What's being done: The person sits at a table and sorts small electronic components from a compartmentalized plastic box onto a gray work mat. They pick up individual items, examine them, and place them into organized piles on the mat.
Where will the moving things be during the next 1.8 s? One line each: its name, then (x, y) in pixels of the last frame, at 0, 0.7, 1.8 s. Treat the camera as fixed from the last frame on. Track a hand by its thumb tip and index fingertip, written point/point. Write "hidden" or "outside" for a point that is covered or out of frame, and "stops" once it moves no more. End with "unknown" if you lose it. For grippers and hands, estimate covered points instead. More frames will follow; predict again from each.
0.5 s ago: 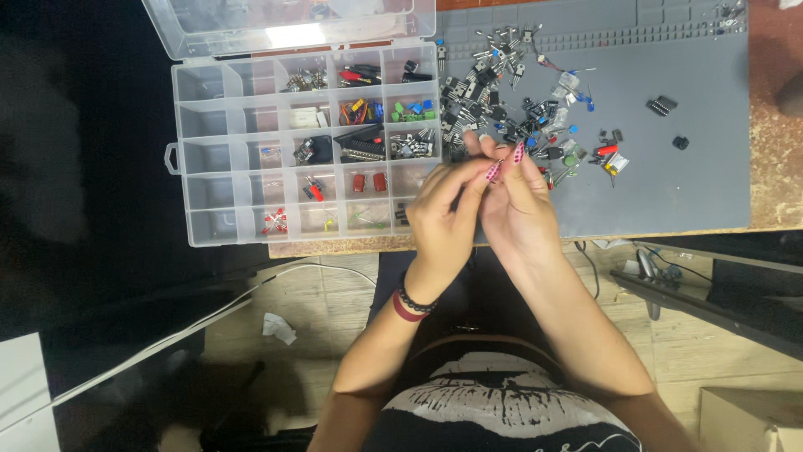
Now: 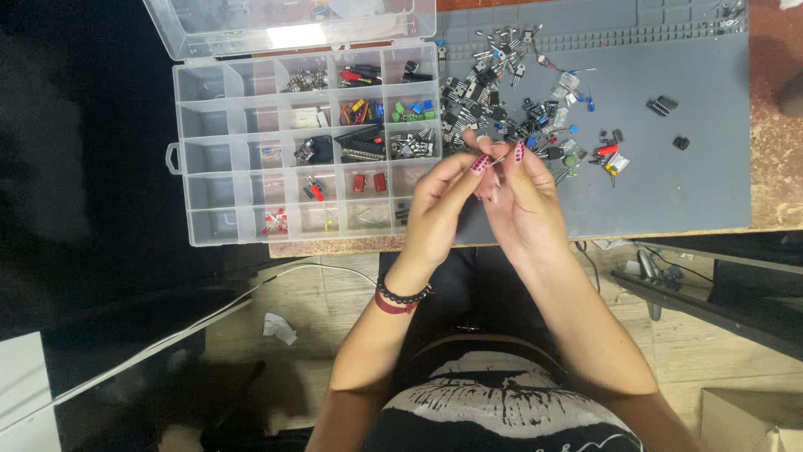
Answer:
left hand: (480, 166)/(496, 164) (484, 177)/(503, 172) (490, 181)/(501, 175)
right hand: (515, 151)/(495, 142) (518, 153)/(496, 160) (507, 150)/(485, 157)

